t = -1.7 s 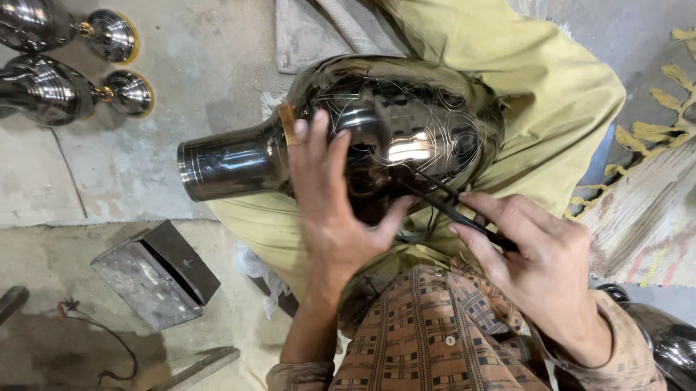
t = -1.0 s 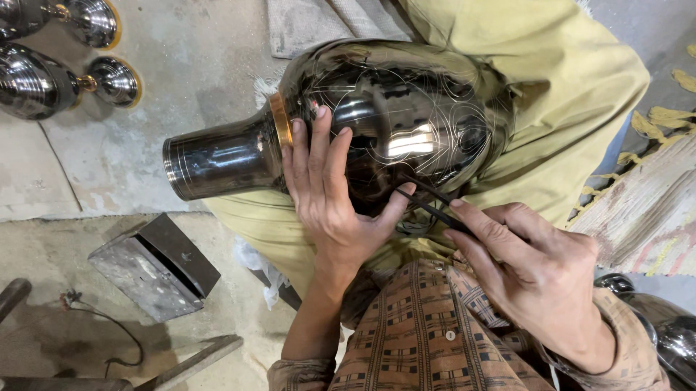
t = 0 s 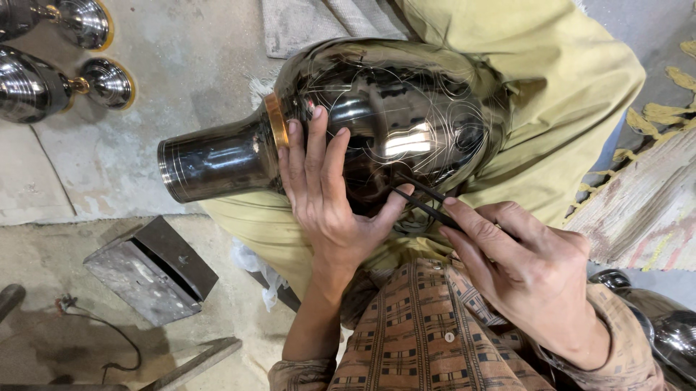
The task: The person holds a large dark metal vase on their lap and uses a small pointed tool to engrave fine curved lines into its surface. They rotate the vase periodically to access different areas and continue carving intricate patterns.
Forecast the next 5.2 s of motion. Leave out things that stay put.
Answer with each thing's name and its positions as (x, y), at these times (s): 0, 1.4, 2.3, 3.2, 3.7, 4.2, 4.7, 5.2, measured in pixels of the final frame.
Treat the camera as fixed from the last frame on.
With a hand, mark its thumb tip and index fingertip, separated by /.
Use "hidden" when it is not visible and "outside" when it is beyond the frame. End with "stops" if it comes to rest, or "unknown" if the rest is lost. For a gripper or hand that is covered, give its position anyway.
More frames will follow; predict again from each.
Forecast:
large dark engraved metal vase: (367, 128) (362, 131) (334, 137) (336, 138) (338, 133) (340, 135) (342, 140) (356, 147)
black two-pronged engraving tool: (444, 209) (454, 196) hidden hidden (427, 167) (457, 167) (491, 166) (528, 165)
left hand: (409, 178)/(341, 129) (399, 173)/(336, 128) (378, 184)/(333, 122) (381, 181)/(335, 125) (381, 173)/(333, 123) (372, 176)/(334, 121) (366, 171)/(329, 121) (225, 188)/(174, 180)
right hand: (449, 233)/(452, 201) (451, 218)/(434, 189) (435, 206)/(446, 194) (420, 196)/(448, 190) (465, 190)/(408, 147) (467, 215)/(427, 160) (434, 225)/(427, 177) (512, 177)/(523, 138)

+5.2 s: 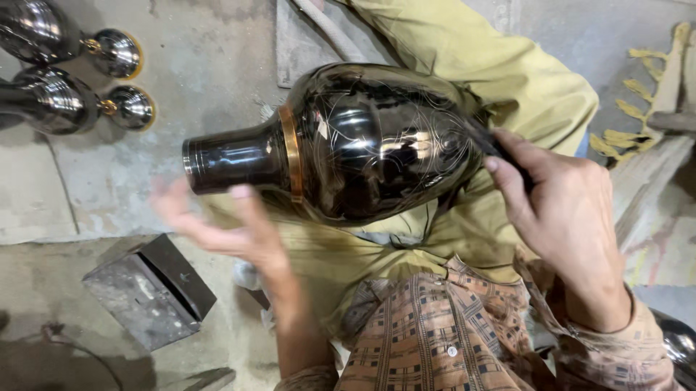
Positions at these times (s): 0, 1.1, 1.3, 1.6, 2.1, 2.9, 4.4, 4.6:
large dark engraved metal vase: (359, 146) (374, 142) (373, 141) (377, 131) (373, 124) stops
black two-pronged engraving tool: (500, 154) (477, 178) (474, 185) (462, 191) (452, 181) (443, 176) stops
left hand: (241, 183)/(194, 177) (201, 196)/(181, 141) (197, 193)/(176, 146) (368, 184)/(298, 134) (405, 166)/(344, 118) stops
right hand: (489, 163)/(495, 134) (462, 193)/(472, 157) (460, 200)/(474, 164) (460, 207)/(471, 174) (456, 201)/(462, 168) (450, 196)/(451, 166) stops

